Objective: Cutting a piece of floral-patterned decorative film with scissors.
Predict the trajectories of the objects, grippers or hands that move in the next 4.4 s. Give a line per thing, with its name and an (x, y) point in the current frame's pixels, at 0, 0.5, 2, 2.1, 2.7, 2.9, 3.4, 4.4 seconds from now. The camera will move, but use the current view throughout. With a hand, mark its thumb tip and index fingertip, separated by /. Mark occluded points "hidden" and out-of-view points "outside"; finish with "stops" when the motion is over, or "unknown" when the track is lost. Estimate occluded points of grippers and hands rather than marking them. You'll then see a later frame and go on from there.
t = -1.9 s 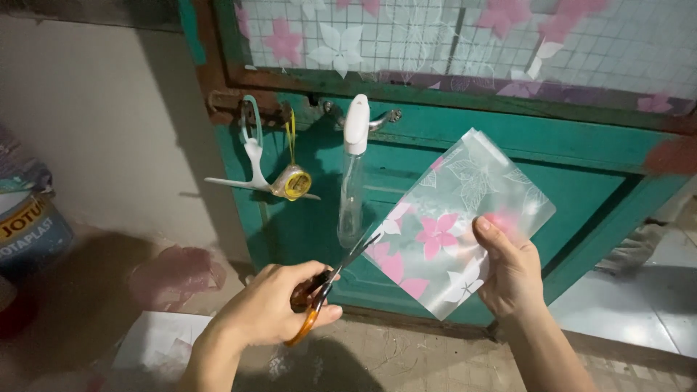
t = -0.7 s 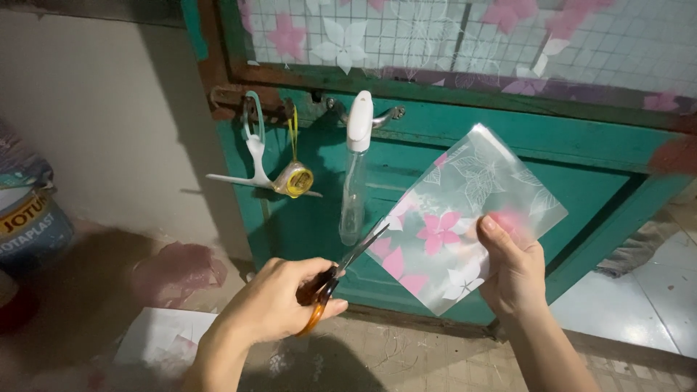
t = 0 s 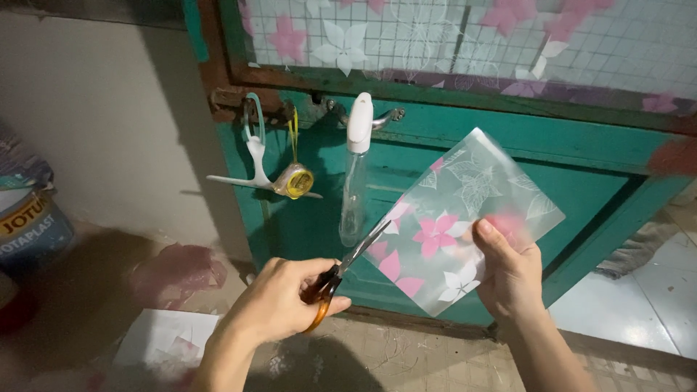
orange-and-black scissors: (339, 271) (341, 269) (347, 265) (348, 264) (348, 262) (349, 262) (348, 260) (345, 252)
floral-patterned translucent film: (462, 222) (455, 226) (440, 232) (437, 233) (433, 237) (432, 238) (426, 241) (409, 255)
left hand: (348, 303)/(335, 293) (349, 301)/(345, 271) (357, 293)/(350, 276) (360, 293)/(353, 270) (362, 294)/(353, 256) (362, 296)/(356, 249) (359, 290)/(355, 250) (356, 286)/(349, 239)
right hand: (480, 226)/(482, 228) (475, 227)/(478, 234) (460, 233)/(462, 235) (458, 233)/(462, 239) (452, 235)/(457, 238) (451, 236)/(453, 239) (445, 240)/(446, 239) (426, 250)/(430, 248)

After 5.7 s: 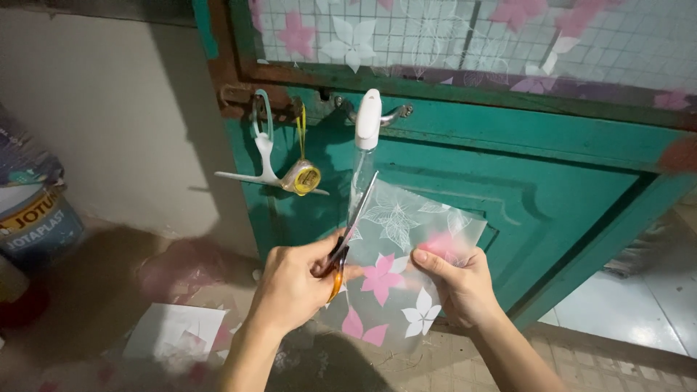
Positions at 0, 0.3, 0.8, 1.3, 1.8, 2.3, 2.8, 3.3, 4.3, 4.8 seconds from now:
orange-and-black scissors: (345, 241) (297, 230) (316, 228) (310, 228) (313, 227) (312, 227) (319, 231) (309, 228) (306, 223) (266, 216)
floral-patterned translucent film: (401, 262) (414, 259) (397, 296) (398, 301) (400, 300) (401, 303) (406, 301) (399, 300) (390, 297) (358, 283)
left hand: (364, 272)/(350, 230) (316, 235)/(304, 202) (345, 251)/(340, 226) (341, 249)/(333, 229) (345, 248)/(336, 229) (346, 247)/(336, 228) (352, 252)/(337, 227) (347, 247)/(333, 223) (339, 244)/(323, 222) (307, 222)/(284, 212)
right hand: (415, 256)/(422, 260) (431, 250)/(433, 248) (408, 286)/(414, 282) (442, 243)/(424, 270) (441, 241)/(448, 196) (432, 258)/(432, 229) (431, 266)/(435, 231) (423, 275)/(425, 238) (413, 272)/(409, 240) (397, 316)/(380, 256)

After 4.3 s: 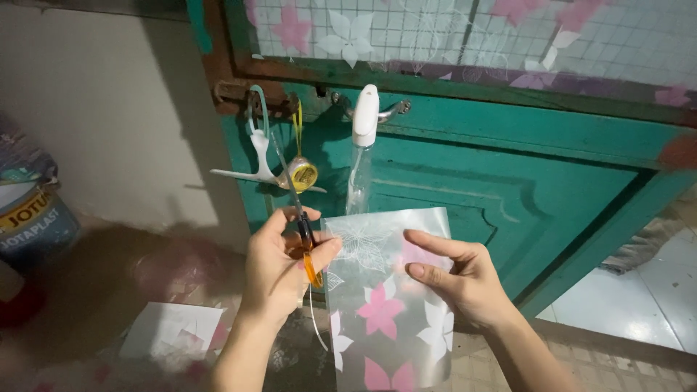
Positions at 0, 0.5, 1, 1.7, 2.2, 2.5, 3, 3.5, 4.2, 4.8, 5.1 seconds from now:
orange-and-black scissors: (303, 221) (262, 214) (292, 221) (313, 224) (304, 225) (310, 226) (307, 225) (311, 226) (316, 224) (346, 267) (350, 267)
floral-patterned translucent film: (388, 296) (356, 282) (404, 212) (418, 227) (444, 211) (446, 214) (447, 211) (448, 210) (452, 212) (477, 202) (473, 205)
left hand: (336, 243)/(320, 220) (304, 220)/(281, 210) (329, 239)/(306, 214) (349, 252)/(331, 223) (330, 240)/(326, 214) (356, 243)/(334, 219) (358, 245)/(333, 218) (358, 247)/(337, 222) (354, 246)/(342, 227) (357, 296)/(337, 289) (360, 296)/(341, 291)
right hand: (412, 271)/(407, 238) (396, 315)/(378, 255) (434, 248)/(443, 206) (421, 251)/(428, 228) (445, 241)/(448, 232) (440, 243)/(439, 228) (442, 239)/(442, 245) (447, 235)/(452, 242) (452, 232)/(456, 249) (476, 227)/(471, 231) (472, 228)/(468, 231)

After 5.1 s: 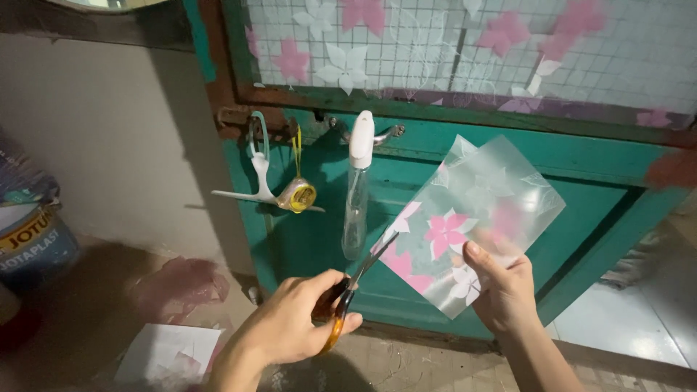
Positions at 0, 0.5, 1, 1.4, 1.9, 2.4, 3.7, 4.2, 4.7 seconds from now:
floral-patterned translucent film: (468, 225) (469, 227) (470, 227) (472, 228) (472, 227) (469, 230) (455, 237) stops
left hand: (359, 317)/(340, 312) (360, 317)/(346, 309) (360, 316)/(344, 308) (359, 319)/(347, 307) (360, 319)/(351, 303) (359, 319)/(348, 304) (362, 317)/(357, 300) stops
right hand: (468, 248)/(464, 251) (465, 252)/(478, 235) (466, 253)/(481, 239) (469, 251)/(480, 225) (469, 252)/(475, 239) (467, 251)/(474, 227) (454, 258)/(457, 242) (454, 258)/(458, 249) (451, 260)/(457, 241)

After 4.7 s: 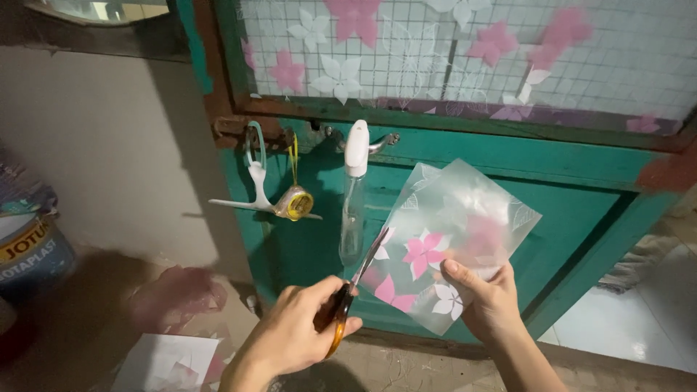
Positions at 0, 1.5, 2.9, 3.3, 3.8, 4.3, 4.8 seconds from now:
floral-patterned translucent film: (446, 245) (434, 256) (422, 267) (421, 269) (415, 274) (409, 283) (405, 290)
left hand: (359, 322)/(350, 309) (361, 320)/(340, 315) (360, 313)/(335, 311) (362, 312)/(336, 311) (362, 311)/(336, 311) (360, 307)/(335, 305) (346, 305)/(344, 297)
right hand: (446, 266)/(452, 247) (465, 251)/(468, 252) (448, 260)/(452, 273) (446, 263)/(441, 259) (441, 265)/(456, 284) (433, 270)/(431, 269) (427, 273)/(429, 271)

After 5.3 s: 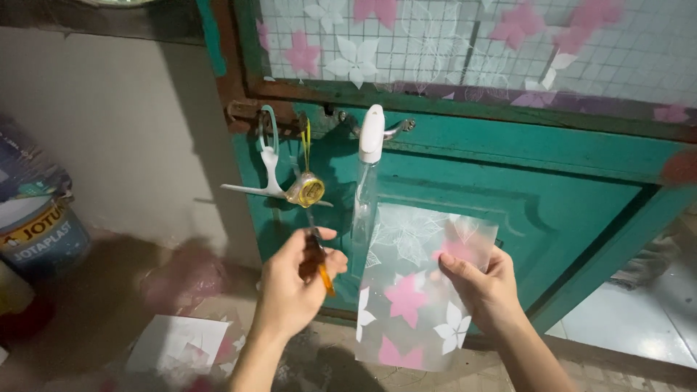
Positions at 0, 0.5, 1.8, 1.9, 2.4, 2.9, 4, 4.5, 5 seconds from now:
orange-and-black scissors: (315, 240) (312, 239) (302, 238) (311, 241) (318, 247) (329, 254) (319, 261) (333, 263) (315, 255)
floral-patterned translucent film: (423, 285) (408, 311) (393, 258) (399, 254) (395, 235) (375, 248) (367, 259) (398, 275) (377, 293)
left hand: (334, 255)/(332, 241) (346, 260)/(333, 243) (342, 254)/(319, 236) (349, 263)/(330, 242) (351, 263)/(330, 247) (357, 268)/(340, 250) (359, 280)/(331, 254) (365, 294)/(346, 273) (353, 282)/(331, 262)
right hand: (442, 257)/(462, 270) (421, 280)/(423, 233) (413, 265)/(417, 245) (419, 256)/(422, 238) (424, 228)/(443, 190) (386, 293)/(415, 201) (433, 303)/(419, 207) (432, 261)/(420, 249) (415, 286)/(424, 274)

